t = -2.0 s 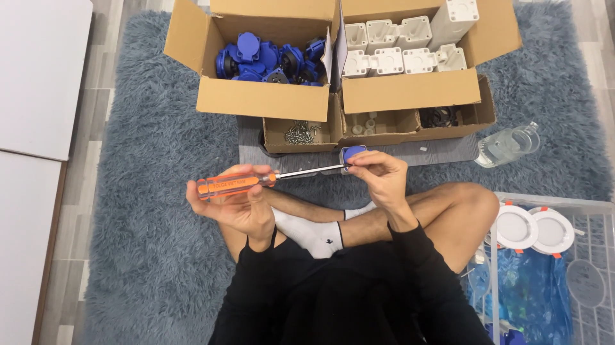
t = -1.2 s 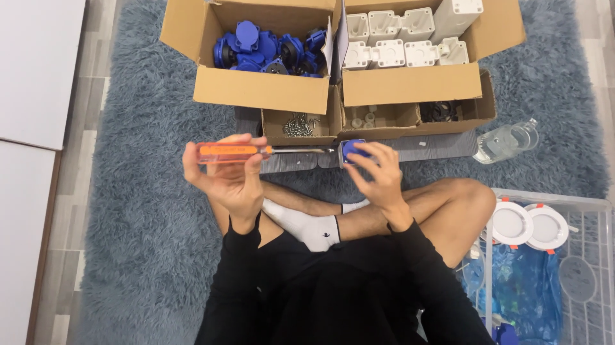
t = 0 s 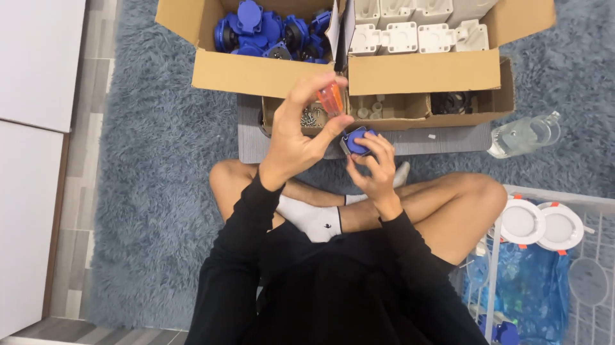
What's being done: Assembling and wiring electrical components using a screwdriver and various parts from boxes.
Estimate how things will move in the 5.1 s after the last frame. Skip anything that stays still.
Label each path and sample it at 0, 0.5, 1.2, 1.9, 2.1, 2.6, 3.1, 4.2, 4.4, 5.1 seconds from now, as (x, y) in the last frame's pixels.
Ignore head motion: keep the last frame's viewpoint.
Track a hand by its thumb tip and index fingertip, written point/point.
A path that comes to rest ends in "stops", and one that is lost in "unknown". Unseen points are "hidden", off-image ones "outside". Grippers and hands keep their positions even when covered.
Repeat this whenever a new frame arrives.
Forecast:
orange-handled screwdriver: (333, 102) (349, 104) (348, 109) (348, 102) (350, 111) (350, 111) (348, 108) stops
left hand: (353, 117)/(331, 70) (355, 105)/(364, 75) (341, 107)/(364, 82) (354, 110)/(358, 76) (343, 110)/(365, 83) (361, 119)/(363, 84) (364, 118)/(358, 81) (351, 112)/(360, 77) (364, 115)/(356, 79) (347, 112)/(358, 79)

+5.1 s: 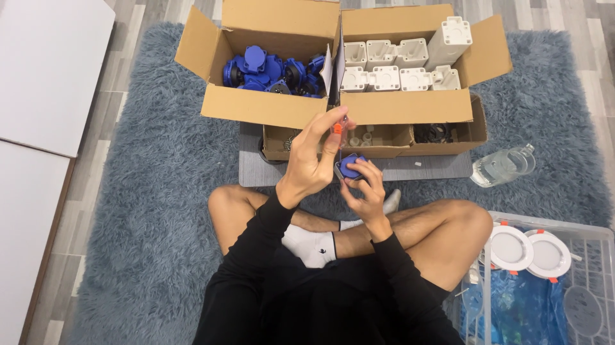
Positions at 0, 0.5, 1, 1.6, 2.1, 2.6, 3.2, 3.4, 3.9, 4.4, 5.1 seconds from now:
left hand: (338, 135)/(347, 108) (348, 139)/(353, 112) (361, 146)/(350, 113) (350, 138)/(350, 107) (348, 138)/(348, 109) (342, 136)/(346, 109) (339, 137)/(347, 111) (346, 138)/(345, 110) (336, 137)/(347, 109) (341, 137)/(348, 109) (352, 139)/(348, 102)

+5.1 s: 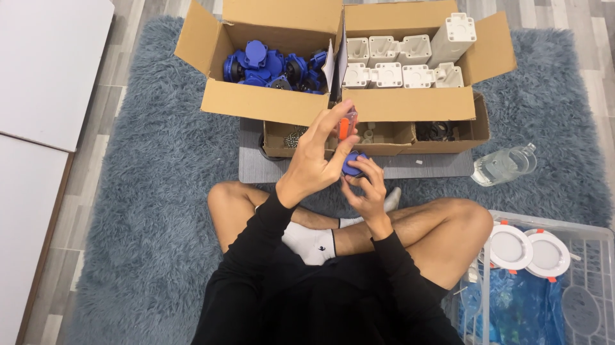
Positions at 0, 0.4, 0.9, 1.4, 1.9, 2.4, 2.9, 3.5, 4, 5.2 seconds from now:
orange-handled screwdriver: (346, 127) (341, 131) (320, 191) (334, 236) (339, 257) (341, 247) stops
white socket box with blue cap: (354, 165) (353, 165) (349, 166) (351, 167) (356, 200) (343, 227) (341, 231) (345, 224) (345, 227) (354, 230)
left hand: (355, 137)/(351, 100) (351, 141)/(344, 104) (337, 202)/(322, 168) (330, 231)/(343, 233) (328, 266)/(347, 258) (334, 227)/(338, 210) (328, 222)/(338, 212) (339, 239)/(339, 212) (341, 239)/(343, 216) (350, 247)/(349, 214)
right hand: (342, 175)/(346, 177) (342, 176)/(345, 178) (342, 177)/(348, 175) (340, 179)/(366, 156) (350, 214)/(370, 179) (341, 246)/(348, 210) (339, 243)/(343, 215) (348, 230)/(348, 212) (348, 234)/(349, 209) (356, 241)/(358, 213)

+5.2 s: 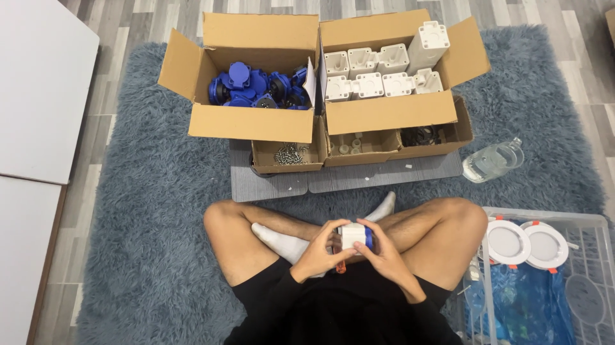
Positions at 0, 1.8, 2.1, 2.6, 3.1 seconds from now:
left hand: (353, 254)/(349, 221) (338, 238)/(337, 226) (336, 238)/(335, 229) (219, 231)/(215, 238) (123, 281)/(128, 294)
right hand: (358, 248)/(358, 219) (580, 308)/(588, 304) (515, 251)/(521, 245) (532, 254)/(530, 277) unknown

